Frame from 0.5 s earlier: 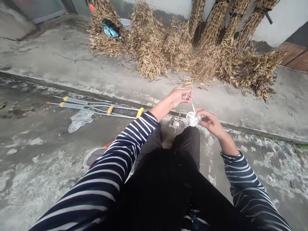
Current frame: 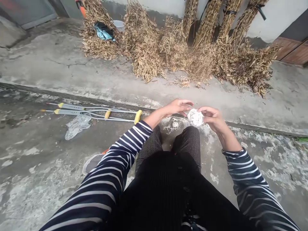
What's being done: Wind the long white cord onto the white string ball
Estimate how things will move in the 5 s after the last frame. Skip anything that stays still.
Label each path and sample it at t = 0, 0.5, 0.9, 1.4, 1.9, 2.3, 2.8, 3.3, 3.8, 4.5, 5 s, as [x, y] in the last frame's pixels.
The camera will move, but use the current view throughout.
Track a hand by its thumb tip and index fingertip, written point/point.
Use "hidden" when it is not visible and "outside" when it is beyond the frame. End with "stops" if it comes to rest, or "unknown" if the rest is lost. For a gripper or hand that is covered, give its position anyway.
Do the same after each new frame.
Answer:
white string ball: [195, 117] [204, 120] [228, 110] [201, 120] [201, 132] [209, 131] [207, 142] [205, 130] [212, 131] [203, 131] [195, 132]
long white cord: [183, 115] [191, 114] [183, 105] [188, 120] [184, 110] [187, 113] [185, 98] [195, 123] [177, 112] [186, 118] [185, 112]
left hand: [191, 109]/[194, 105] [194, 113]/[193, 116] [181, 108]/[179, 111] [198, 119]/[202, 113] [182, 110]/[181, 113] [186, 110]/[183, 117] [183, 93]/[185, 96] [197, 126]/[198, 124] [175, 114]/[175, 116] [186, 121]/[182, 125] [189, 112]/[180, 115]
right hand: [200, 121]/[198, 113] [209, 120]/[204, 113] [231, 112]/[224, 102] [206, 121]/[203, 114] [206, 132]/[203, 125] [211, 130]/[209, 125] [211, 140]/[209, 136] [207, 129]/[204, 122] [214, 129]/[212, 125] [207, 131]/[204, 125] [200, 134]/[196, 127]

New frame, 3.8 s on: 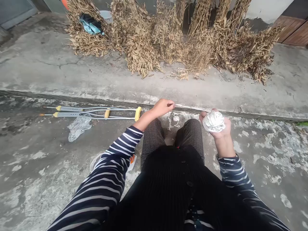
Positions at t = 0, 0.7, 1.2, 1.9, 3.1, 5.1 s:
white string ball: [214, 121] [204, 122] [196, 124] [190, 114] [218, 99] hidden
long white cord: [177, 106] [186, 111] [185, 105] [183, 106] [190, 112] [161, 93]
left hand: [175, 108]/[175, 110] [187, 114]/[182, 118] [188, 104]/[180, 108] [190, 105]/[193, 103] [187, 116]/[188, 118] [159, 94]/[158, 98]
right hand: [216, 120]/[213, 115] [208, 122]/[205, 116] [201, 126]/[197, 119] [195, 119]/[194, 111] [217, 105]/[219, 98] unknown

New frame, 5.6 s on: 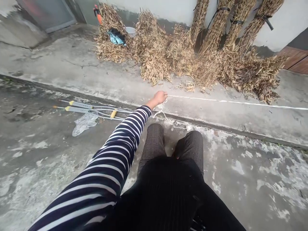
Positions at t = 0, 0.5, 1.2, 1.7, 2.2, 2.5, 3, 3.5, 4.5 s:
white string ball: hidden hidden [203, 116] [207, 112] [215, 108] [219, 110] [224, 106] [198, 118] [210, 127]
long white cord: [169, 96] [175, 104] [188, 123] [185, 124] [200, 110] [204, 115] [193, 118] [188, 125] [192, 121]
left hand: [166, 97]/[167, 99] [171, 108]/[173, 105] [191, 123]/[189, 128] [186, 122]/[182, 129] [201, 116]/[203, 109] [205, 115]/[204, 118] [191, 121]/[192, 124] [192, 120]/[191, 124] [191, 119]/[193, 118]

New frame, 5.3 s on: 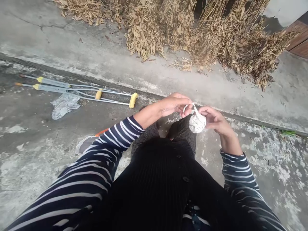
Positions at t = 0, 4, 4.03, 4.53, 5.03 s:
white string ball: [197, 123] [302, 75] [290, 75] [233, 89] [233, 95]
long white cord: [190, 104] [186, 100] [188, 100] [209, 89] [171, 83]
left hand: [195, 103]/[189, 109] [155, 81]/[156, 83] [163, 79]/[164, 81] [208, 92]/[205, 99] [168, 87]/[168, 87]
right hand: [201, 127]/[199, 113] [305, 84]/outside [293, 84]/[307, 56] [236, 96]/[237, 77] [230, 105]/[235, 84]

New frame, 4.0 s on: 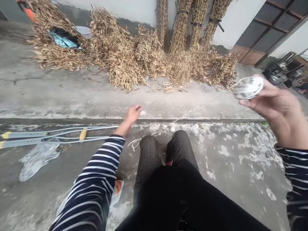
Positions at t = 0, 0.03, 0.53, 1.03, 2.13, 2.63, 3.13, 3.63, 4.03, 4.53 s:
white string ball: [248, 88] [241, 89] [209, 105] [211, 109] [201, 118] [209, 117] [208, 119] [214, 116] [225, 111] [201, 117]
long white cord: [176, 121] [177, 121] [192, 107] [159, 108] [185, 112] [192, 115] [192, 115] [191, 113] [164, 115] [190, 117]
left hand: [144, 109]/[144, 111] [150, 106]/[151, 107] [191, 110]/[191, 116] [157, 112]/[157, 112] [190, 110]/[185, 116] [192, 115]/[193, 110] [193, 113]/[191, 117] [195, 111]/[187, 118] [161, 115]/[158, 119] [193, 119]/[194, 115]
right hand: [252, 93]/[252, 76] [245, 95]/[244, 77] [213, 109]/[209, 95] [212, 117]/[209, 100] [203, 125]/[201, 107] [212, 121]/[208, 109] [210, 126]/[208, 113] [212, 123]/[216, 111] [220, 119]/[224, 104] [202, 124]/[202, 111]

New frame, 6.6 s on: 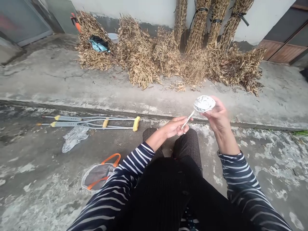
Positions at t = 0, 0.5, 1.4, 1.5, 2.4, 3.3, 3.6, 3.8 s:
white string ball: [204, 103] [199, 99] [191, 123] [193, 127] [192, 126] [190, 127] [185, 133] [196, 128]
long white cord: [186, 123] [187, 118] [183, 98] [182, 101] [178, 122] [180, 116] [177, 124] [180, 122]
left hand: [189, 119]/[191, 121] [190, 122]/[188, 128] [180, 84]/[187, 81] [179, 88]/[183, 90] [182, 121]/[183, 118] [180, 112]/[180, 110] [181, 124]/[179, 123] [183, 121]/[181, 123]
right hand: [203, 111]/[209, 97] [195, 105]/[202, 95] [193, 126]/[189, 117] [196, 128]/[190, 122] [195, 128]/[190, 118] [193, 131]/[190, 119] [191, 136]/[185, 126] [198, 131]/[193, 121]

